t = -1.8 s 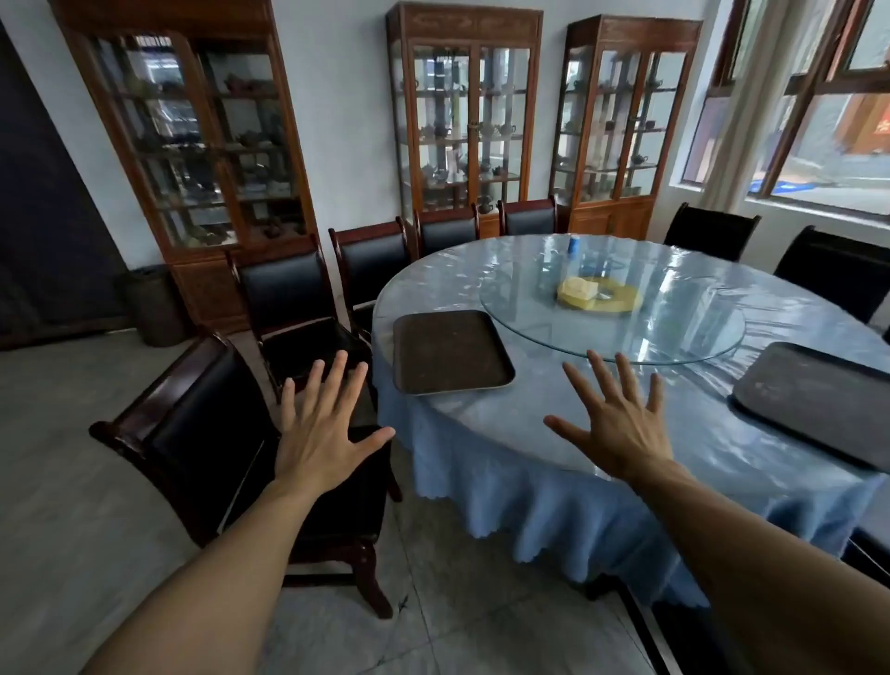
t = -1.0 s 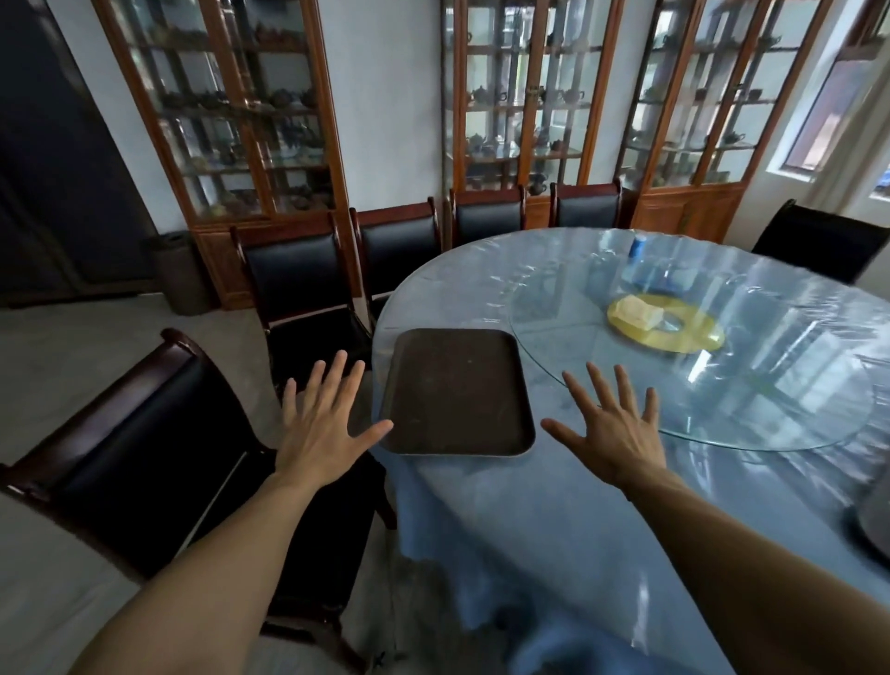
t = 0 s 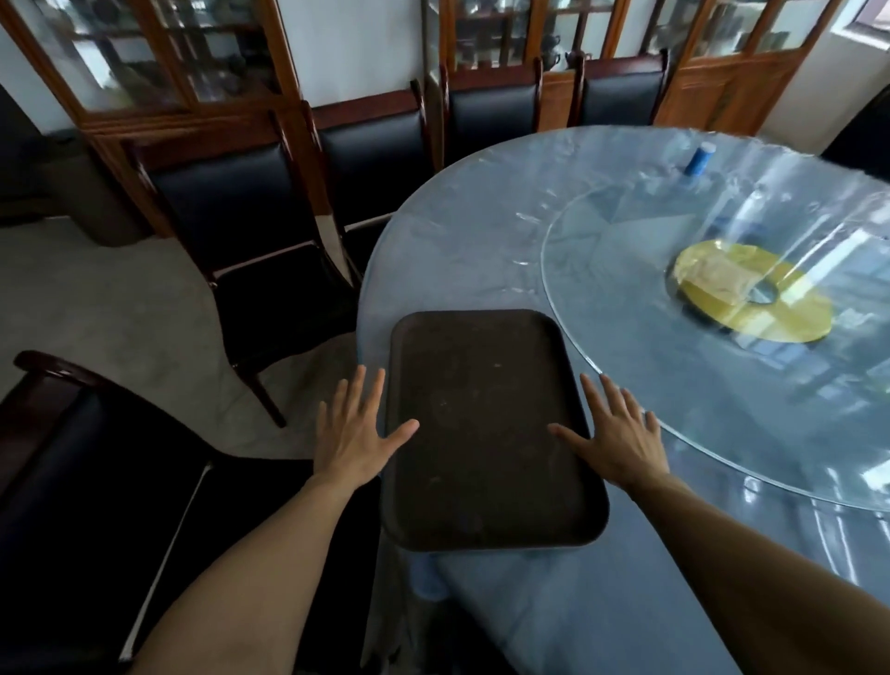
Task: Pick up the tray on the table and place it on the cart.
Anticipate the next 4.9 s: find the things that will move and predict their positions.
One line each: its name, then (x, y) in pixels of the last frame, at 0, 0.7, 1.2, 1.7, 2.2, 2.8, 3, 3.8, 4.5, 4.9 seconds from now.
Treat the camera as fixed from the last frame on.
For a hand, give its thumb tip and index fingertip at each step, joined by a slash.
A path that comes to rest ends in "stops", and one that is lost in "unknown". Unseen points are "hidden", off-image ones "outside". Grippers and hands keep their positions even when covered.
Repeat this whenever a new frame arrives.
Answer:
dark brown tray: (489, 422) (489, 419) (491, 411) (497, 420) (555, 463) outside outside hidden hidden hidden
left hand: (415, 418)/(374, 367) (423, 360)/(387, 369) (417, 328)/(407, 386) (417, 313)/(407, 374) (486, 315)/(479, 376) (853, 472)/(750, 519) outside unknown
right hand: (553, 422)/(588, 371) (541, 386)/(579, 377) (578, 329)/(567, 373) (614, 330)/(588, 383) (760, 400)/(693, 449) outside unknown

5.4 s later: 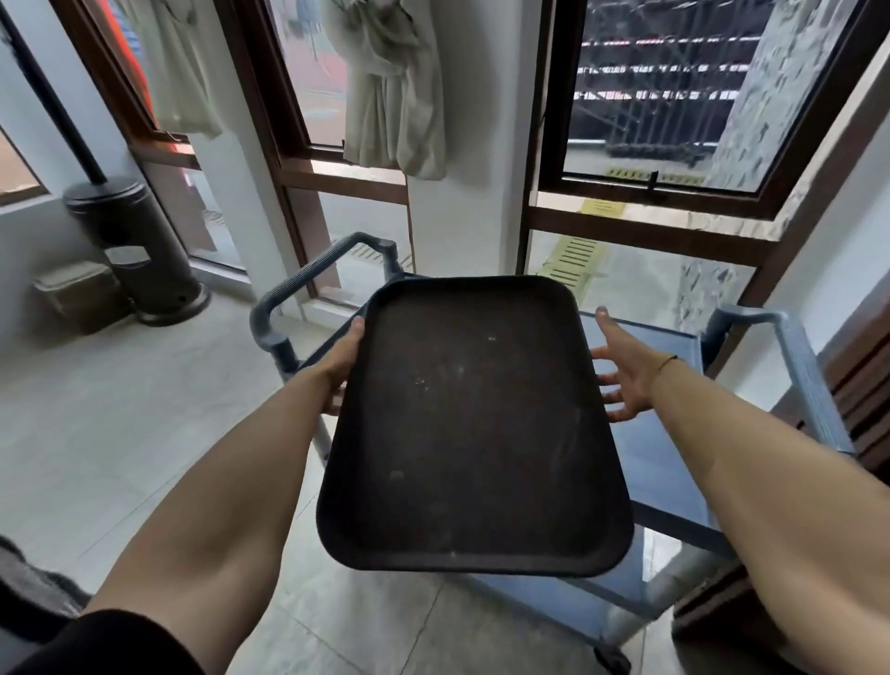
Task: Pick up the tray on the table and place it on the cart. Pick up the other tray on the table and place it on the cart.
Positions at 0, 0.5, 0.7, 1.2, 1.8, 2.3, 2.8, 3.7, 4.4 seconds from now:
dark brown tray: (474, 416) (438, 360) (412, 342) (372, 335) (374, 352) (381, 355) (387, 359) stops
left hand: (364, 315)/(384, 368) (351, 276)/(365, 326) (345, 262)/(355, 311) (343, 266)/(344, 304) (346, 294)/(349, 330) (352, 299)/(353, 329) (354, 303)/(351, 331) (314, 281)/(302, 264) (122, 375)/(70, 358)
right hand: (598, 307)/(576, 358) (541, 275)/(529, 321) (517, 271)/(506, 314) (476, 289)/(461, 325) (462, 316)/(440, 342) (467, 325)/(449, 349) (467, 331)/(461, 362) (391, 286)/(414, 271) (255, 327)/(263, 302)

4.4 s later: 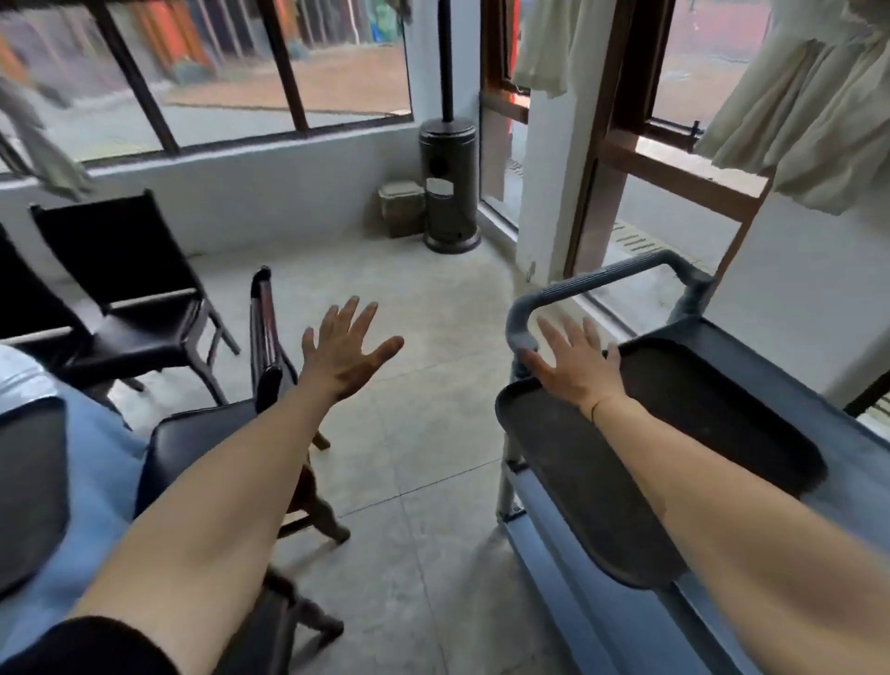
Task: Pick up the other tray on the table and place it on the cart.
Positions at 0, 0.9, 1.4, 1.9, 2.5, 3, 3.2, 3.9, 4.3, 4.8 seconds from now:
brown tray with white scuffs: (25, 490) (25, 490) (25, 490) (25, 490) (25, 490) outside outside outside outside outside
left hand: (398, 339)/(373, 302) outside outside outside outside outside outside outside outside outside
right hand: (523, 347)/(542, 316) (2, 506)/(44, 441) outside outside (11, 460)/(40, 433) (36, 431)/(85, 422) (33, 421)/(88, 429) outside outside outside

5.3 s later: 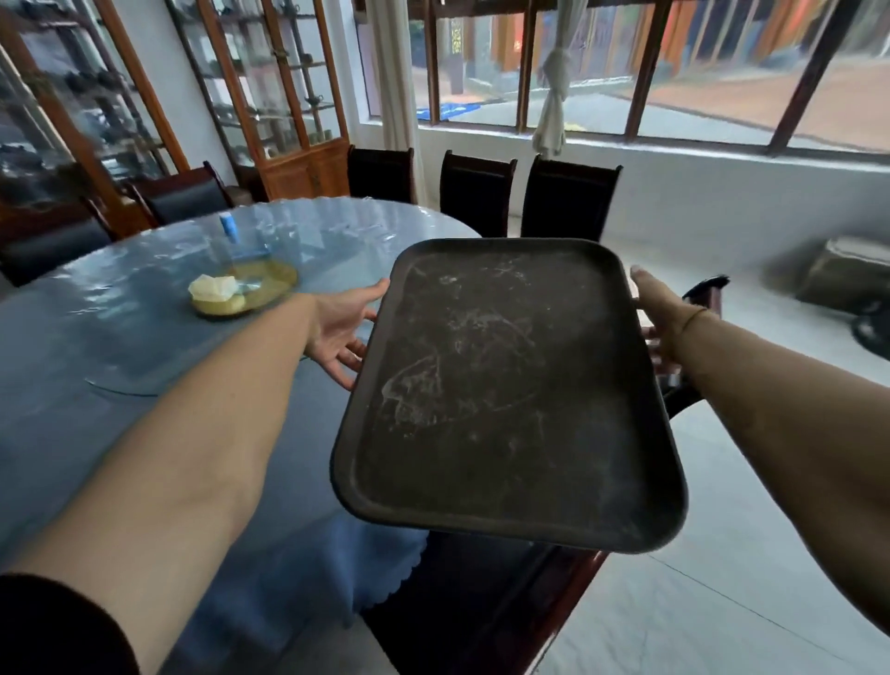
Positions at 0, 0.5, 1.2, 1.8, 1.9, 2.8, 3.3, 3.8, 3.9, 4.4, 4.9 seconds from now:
brown tray with white scuffs: (508, 380) (758, 456) outside hidden hidden hidden hidden hidden hidden hidden hidden
left hand: (398, 276)/(400, 328) (632, 302)/(603, 352) outside unknown
right hand: (636, 267)/(608, 283) outside unknown

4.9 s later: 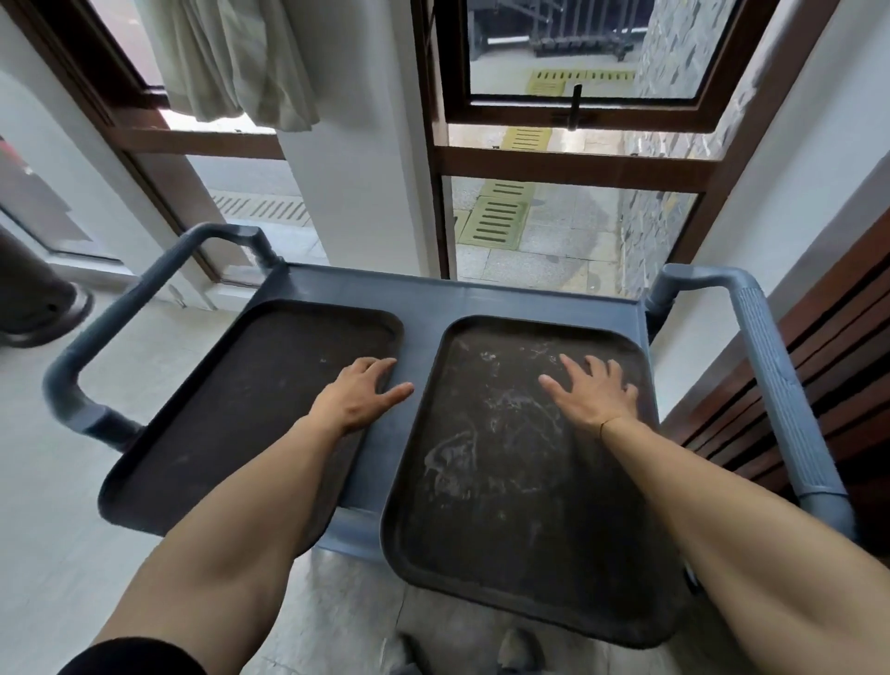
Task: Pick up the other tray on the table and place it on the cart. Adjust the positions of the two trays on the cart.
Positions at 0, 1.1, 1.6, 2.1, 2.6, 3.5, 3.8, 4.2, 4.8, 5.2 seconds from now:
dark brown tray: (264, 411) (264, 411) (264, 411) (267, 410) (287, 370) (302, 354) (293, 353) (293, 368) stops
left hand: (410, 383)/(391, 359) (156, 472)/(185, 413) (157, 541)/(205, 460) (166, 529)/(206, 460) (200, 470)/(234, 412) (227, 454)/(255, 400) (200, 478)/(241, 418) (188, 469)/(224, 435) (176, 504)/(204, 442) (196, 512)/(220, 444)
right hand: (545, 375)/(565, 354) (218, 465)/(262, 423) (184, 558)/(238, 483) (199, 539)/(222, 477) (230, 474)/(246, 428) (242, 458)/(273, 416) (235, 499)/(267, 432) (287, 489)/(256, 448) (237, 526)/(262, 460) (238, 525)/(268, 463)

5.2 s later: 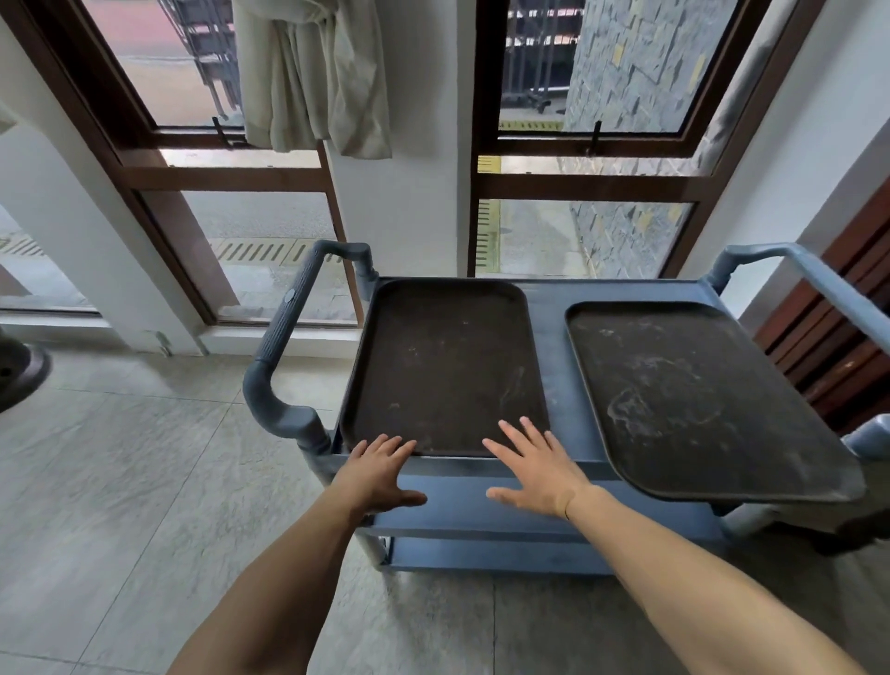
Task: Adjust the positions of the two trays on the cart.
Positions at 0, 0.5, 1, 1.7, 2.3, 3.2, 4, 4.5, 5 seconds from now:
brown tray with white scuffs: (691, 392) (691, 392) (691, 392) (687, 383) (667, 351) (682, 348) (703, 365) (713, 367) (713, 367)
left hand: (425, 492)/(414, 433) (604, 486)/(574, 418) (722, 516)/(677, 436) (672, 482)/(666, 419) (649, 440)/(642, 388) (653, 476)/(662, 421) (635, 470)/(658, 435) (663, 503)/(645, 444) (662, 521)/(645, 447)
right hand: (488, 488)/(486, 434) (682, 504)/(665, 436) (783, 512)/(761, 451) (796, 481)/(741, 437) (732, 437)/(711, 402) (758, 473)/(723, 421) (786, 489)/(752, 443) (795, 504)/(759, 446) (790, 511)/(762, 449)

